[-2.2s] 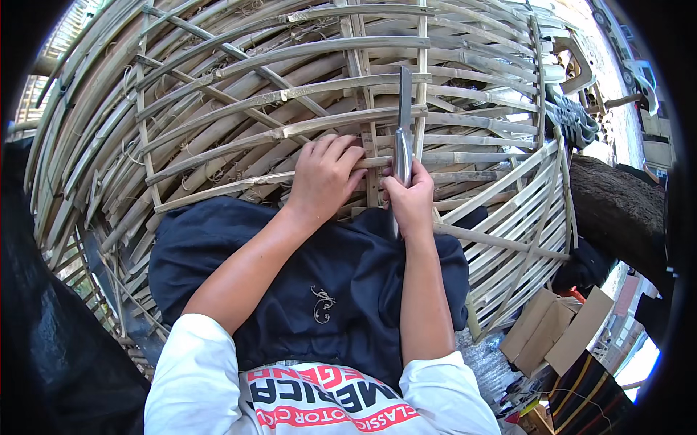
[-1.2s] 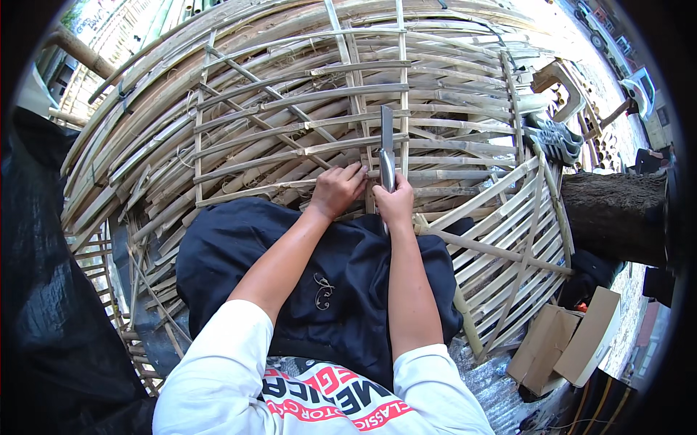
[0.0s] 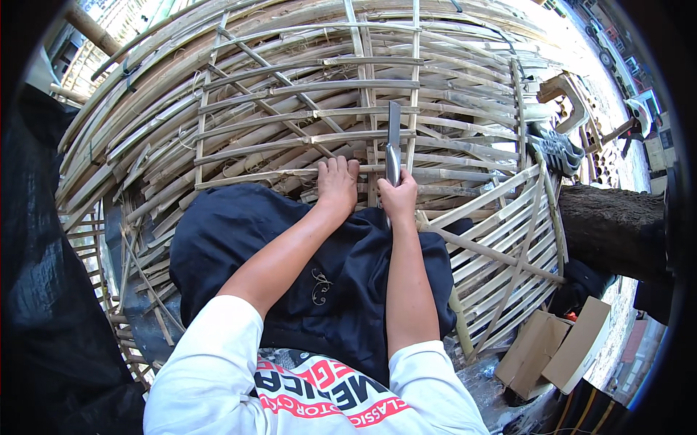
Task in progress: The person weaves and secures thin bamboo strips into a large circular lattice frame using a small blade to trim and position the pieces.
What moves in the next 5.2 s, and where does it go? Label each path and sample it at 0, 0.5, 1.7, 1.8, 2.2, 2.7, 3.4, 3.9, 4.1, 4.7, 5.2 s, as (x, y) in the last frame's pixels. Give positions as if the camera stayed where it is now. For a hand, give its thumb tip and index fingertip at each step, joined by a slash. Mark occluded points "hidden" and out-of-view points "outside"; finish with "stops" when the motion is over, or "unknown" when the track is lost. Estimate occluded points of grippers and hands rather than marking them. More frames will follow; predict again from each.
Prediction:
metal-handled machete knife: (393, 150) (392, 152) (411, 198) (411, 197) (409, 199) (408, 200) (414, 199) (417, 193) (413, 190) (417, 182) (405, 155)
bamboo lattice frame: (310, 89) (308, 90) (307, 89) (307, 90) (308, 91) (309, 88) (312, 113) (311, 124) (314, 123) (316, 123) (311, 96)
left hand: (348, 185)/(348, 168) (349, 182)/(351, 162) (359, 174)/(357, 163) (359, 173)/(358, 163) (362, 175)/(360, 165) (362, 173)/(361, 163) (360, 174)/(359, 163) (358, 175)/(358, 162) (360, 172)/(360, 160) (361, 174)/(359, 161) (353, 176)/(353, 159)
right hand: (382, 180)/(387, 176) (383, 181)/(389, 176) (416, 222)/(421, 191) (420, 222)/(421, 191) (420, 224)/(419, 198) (421, 224)/(417, 196) (413, 226)/(415, 202) (416, 220)/(417, 195) (416, 221)/(418, 195) (415, 211)/(429, 183) (381, 175)/(401, 174)

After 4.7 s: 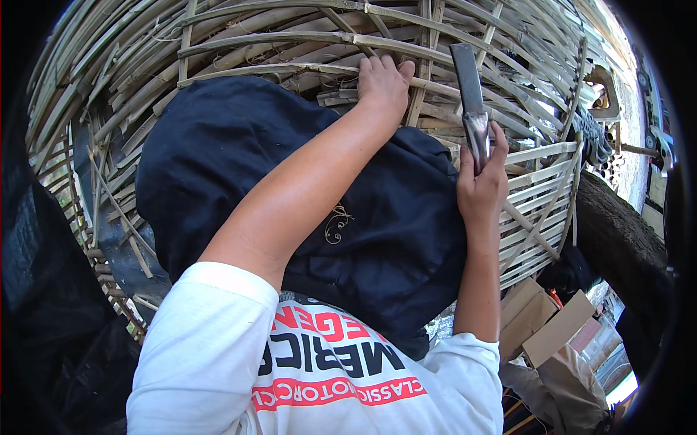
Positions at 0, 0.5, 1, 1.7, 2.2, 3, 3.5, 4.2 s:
metal-handled machete knife: (475, 117) (458, 80) (453, 74) (447, 70) (449, 74) (471, 134) (458, 138) (462, 137)
bamboo lattice frame: (348, 13) outside outside outside outside outside stops
left hand: (395, 84)/(396, 69) (384, 85)/(389, 65) (371, 88)/(382, 63) (398, 84)/(411, 70) (399, 85)/(415, 72) (414, 93)/(430, 73) (415, 98)/(445, 62) (419, 97)/(447, 57)
right hand: (464, 150)/(488, 123) (425, 93)/(446, 98) (419, 85)/(443, 87) (420, 85)/(442, 84) (420, 86)/(442, 88) (469, 159)/(482, 135) (460, 166)/(467, 139) (463, 165)/(469, 138)

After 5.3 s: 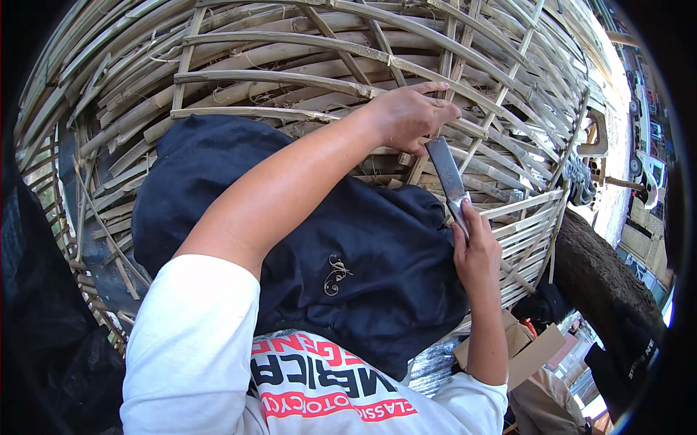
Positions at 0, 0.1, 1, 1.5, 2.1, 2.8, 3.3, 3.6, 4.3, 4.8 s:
metal-handled machete knife: (457, 199) (464, 202) (466, 200) (464, 203) (464, 209) (469, 227) (463, 209) (466, 209) (453, 204) (454, 207)
bamboo lattice frame: (365, 20) (366, 19) (367, 31) (366, 37) (369, 46) (369, 47) (370, 49) (369, 51) (363, 58) (366, 63)
right hand: (456, 227)/(465, 201) (457, 227)/(467, 202) (461, 226)/(474, 200) (457, 230)/(474, 211) (460, 254)/(479, 221) (461, 286)/(480, 266) (458, 268)/(473, 250) (457, 269)/(472, 253) (457, 266)/(466, 247) (455, 265)/(469, 246)

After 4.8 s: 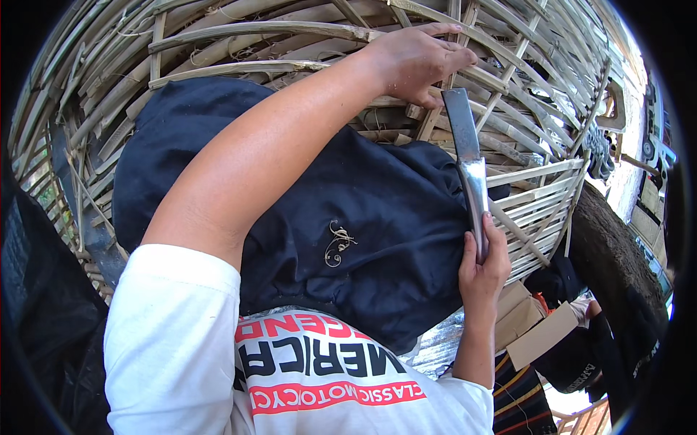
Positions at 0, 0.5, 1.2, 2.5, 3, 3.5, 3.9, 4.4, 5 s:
metal-handled machete knife: (472, 166) (525, 154) (507, 146) (496, 138) (499, 137) (499, 134) (498, 133) (494, 133) (470, 154)
bamboo lattice frame: (365, 7) outside outside outside outside outside outside outside outside
left hand: (440, 97)/(475, 63) (435, 96)/(472, 62) (426, 94)/(454, 47) (430, 100)/(428, 77) (432, 93)/(432, 82) (427, 89)/(430, 79) (426, 89)/(428, 72) (426, 89)/(435, 68) (428, 88)/(439, 69)
right hand: (472, 233)/(488, 212) (492, 204)/(514, 198) (477, 200)/(494, 196) (474, 197)/(490, 194) (475, 196)/(491, 189) (476, 194)/(489, 186) (472, 191)/(487, 184) (473, 194)/(488, 186) (468, 216)/(487, 189)

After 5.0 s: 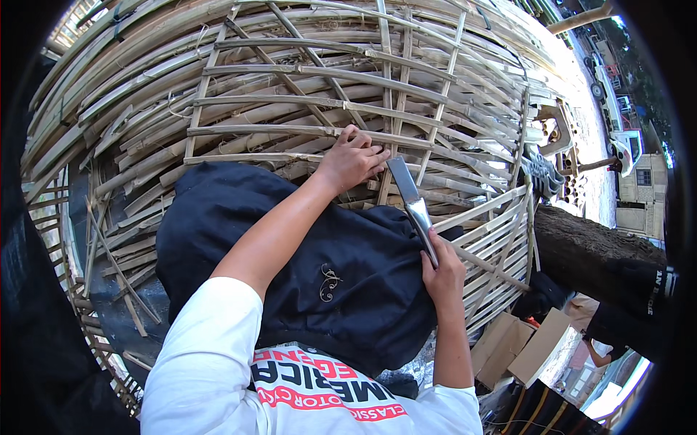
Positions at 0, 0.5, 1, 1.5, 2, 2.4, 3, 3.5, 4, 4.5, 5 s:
bamboo lattice frame: (327, 74) (323, 71) (326, 72) (325, 58) (327, 59) (325, 58) (326, 59) (324, 72) (321, 72) (325, 71) (328, 73)

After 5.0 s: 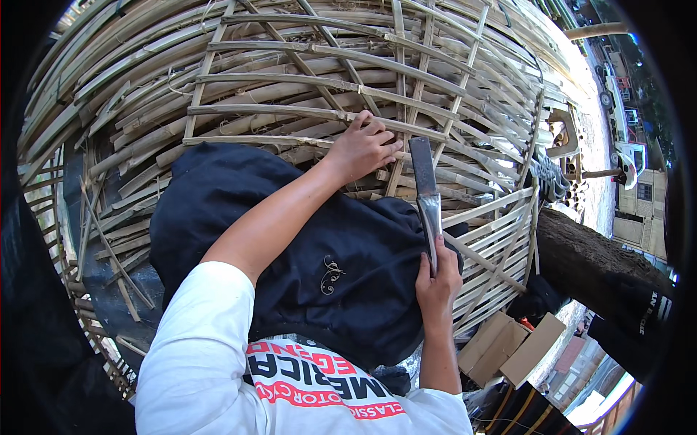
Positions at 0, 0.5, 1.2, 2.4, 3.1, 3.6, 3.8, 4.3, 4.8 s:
metal-handled machete knife: (428, 201) (421, 202) (429, 203) (419, 201) (432, 195) (410, 201) (365, 212) (362, 206) (360, 205)
bamboo lattice frame: (340, 54) (333, 56) (341, 56) (348, 56) (355, 55) stops
left hand: (390, 159)/(396, 144) (390, 159)/(396, 145) (388, 157)/(398, 145) (399, 163)/(402, 143) (352, 147)/(363, 126) (343, 262)/(348, 215) (350, 244)/(356, 221) (350, 239)/(356, 212) (351, 242)/(356, 213)
right hand: (426, 254)/(439, 232) (425, 256)/(436, 232) (426, 256)/(438, 235) (421, 252)/(431, 229) (421, 243)/(442, 224) (375, 259)/(411, 242) (331, 283)/(370, 258) outside outside

